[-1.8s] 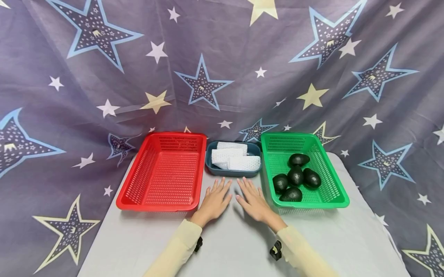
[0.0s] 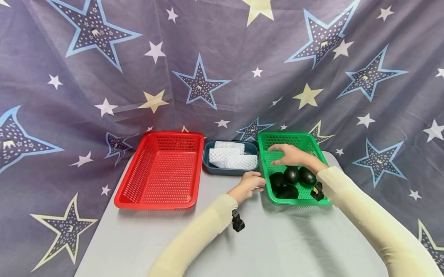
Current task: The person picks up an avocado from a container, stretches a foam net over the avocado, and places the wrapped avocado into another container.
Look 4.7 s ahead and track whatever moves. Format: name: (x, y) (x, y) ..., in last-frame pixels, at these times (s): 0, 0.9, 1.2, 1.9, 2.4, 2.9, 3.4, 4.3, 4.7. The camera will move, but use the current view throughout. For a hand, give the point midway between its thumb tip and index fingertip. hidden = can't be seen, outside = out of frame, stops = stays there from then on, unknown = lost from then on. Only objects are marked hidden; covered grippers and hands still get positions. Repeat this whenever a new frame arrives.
dark green avocado: (277, 181) (277, 181) (277, 181) (274, 180) (274, 179) (273, 179) (273, 178) (275, 173) (279, 159)
right hand: (263, 156) (266, 173) (265, 177) (266, 182) (265, 183) (264, 183) (265, 179) (266, 175) (268, 160)

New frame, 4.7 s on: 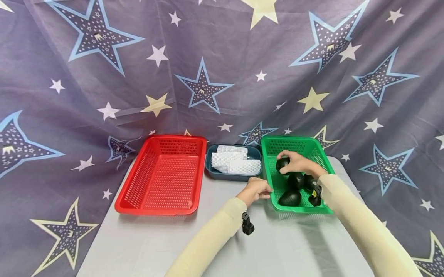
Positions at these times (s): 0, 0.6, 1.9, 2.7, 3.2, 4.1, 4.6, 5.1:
dark green avocado: (283, 165) (289, 154) (266, 162) (252, 167) (246, 166) (240, 172) (238, 179) (237, 184)
left hand: (265, 187) (265, 187) (245, 162) (240, 160) (237, 162) (231, 168) (230, 174) (229, 180)
right hand: (272, 165) (280, 147) (264, 156) (251, 161) (248, 162) (242, 170) (240, 176) (238, 182)

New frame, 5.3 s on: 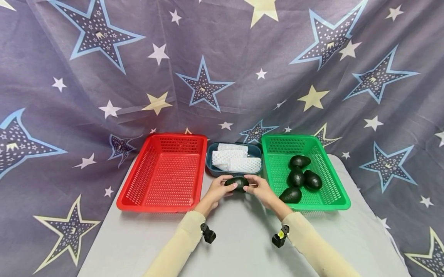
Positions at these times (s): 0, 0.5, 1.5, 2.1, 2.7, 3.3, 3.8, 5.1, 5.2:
dark green avocado: (237, 184) (236, 188) (236, 192) stops
right hand: (238, 181) (237, 186) (237, 189) (237, 189) (237, 182) (240, 160) (243, 161) stops

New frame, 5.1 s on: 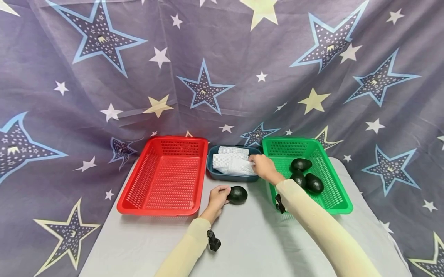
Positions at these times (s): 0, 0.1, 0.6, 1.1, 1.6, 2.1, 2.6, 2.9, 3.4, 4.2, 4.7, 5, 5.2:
left hand: (225, 187) (226, 187) (227, 188) (228, 186) (229, 188) (230, 189) (231, 192) (234, 191) (232, 188) stops

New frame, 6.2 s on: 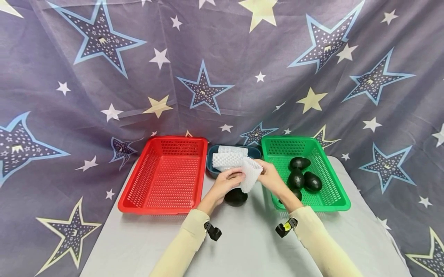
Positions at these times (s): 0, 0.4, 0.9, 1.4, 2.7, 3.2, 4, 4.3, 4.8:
white foam net sleeve: (250, 174) (249, 170) (245, 173) (238, 182) (243, 178) (247, 176) (247, 177) (249, 182) (247, 187)
left hand: (237, 172) (236, 174) (233, 169) (233, 169) (236, 173) (230, 167) (229, 170) (232, 173) (232, 181)
right hand: (241, 168) (241, 170) (241, 170) (238, 172) (245, 171) (246, 173) (245, 175) (246, 182) (245, 185)

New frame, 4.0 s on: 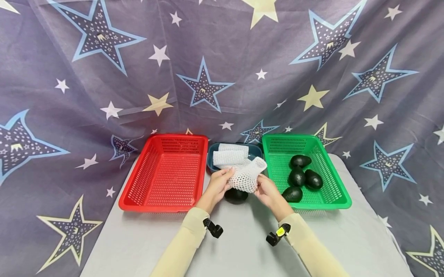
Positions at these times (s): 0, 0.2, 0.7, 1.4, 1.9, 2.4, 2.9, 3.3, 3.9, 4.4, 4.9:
white foam net sleeve: (248, 175) (249, 180) (248, 185) (243, 190) (236, 189) (234, 186) (238, 185) (236, 187) (235, 189) stops
left hand: (230, 169) (232, 171) (233, 179) (228, 183) (221, 184) (220, 185) (225, 184) (223, 184) (221, 184) stops
right hand: (246, 174) (246, 180) (245, 183) (241, 188) (238, 187) (238, 185) (242, 182) (241, 183) (239, 188) stops

